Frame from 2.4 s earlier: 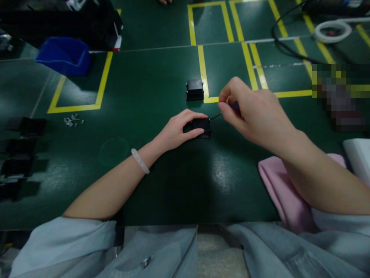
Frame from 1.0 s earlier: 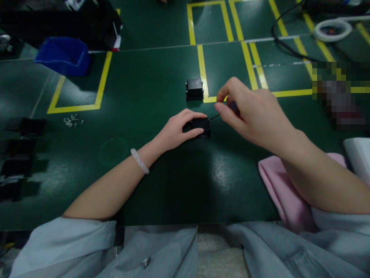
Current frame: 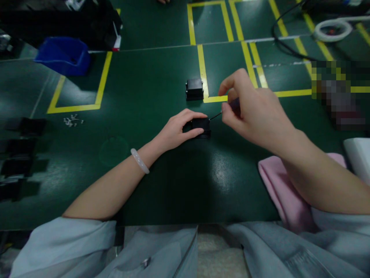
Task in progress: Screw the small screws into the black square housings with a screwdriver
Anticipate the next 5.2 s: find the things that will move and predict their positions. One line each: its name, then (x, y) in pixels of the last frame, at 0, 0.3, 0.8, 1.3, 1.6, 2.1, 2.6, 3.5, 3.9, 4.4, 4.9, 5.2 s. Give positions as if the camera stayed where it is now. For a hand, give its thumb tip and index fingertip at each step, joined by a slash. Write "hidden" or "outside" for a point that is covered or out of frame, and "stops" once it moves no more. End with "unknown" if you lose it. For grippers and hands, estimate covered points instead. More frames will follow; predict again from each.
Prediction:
right hand: (224, 106)/(219, 92) (221, 105)/(219, 97) (224, 107)/(218, 94) (221, 107)/(217, 98) (220, 106)/(217, 98) (219, 107)/(220, 100) (221, 106)/(223, 102) (222, 103)/(225, 101) (221, 106)/(223, 102) (220, 108)/(221, 104) (224, 108)/(220, 100) (220, 109)/(221, 106)

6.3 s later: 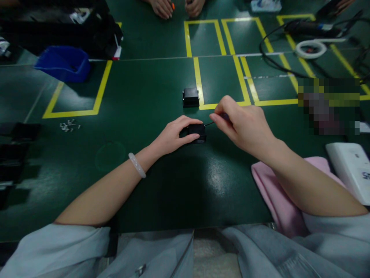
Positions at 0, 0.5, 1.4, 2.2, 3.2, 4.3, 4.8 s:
right hand: (212, 117)/(216, 113) (215, 115)/(215, 111) (213, 118)/(215, 114) (211, 119)/(215, 117) (215, 116)/(214, 111) (220, 112)/(219, 106) (219, 112)/(217, 106)

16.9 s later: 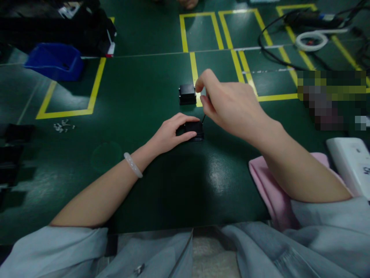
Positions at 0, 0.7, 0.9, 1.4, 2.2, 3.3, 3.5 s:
right hand: (206, 94)/(199, 88) (200, 95)/(202, 96) (207, 94)/(199, 84) (205, 95)/(199, 88) (202, 98)/(199, 95) (206, 96)/(199, 90) (201, 98)/(199, 95)

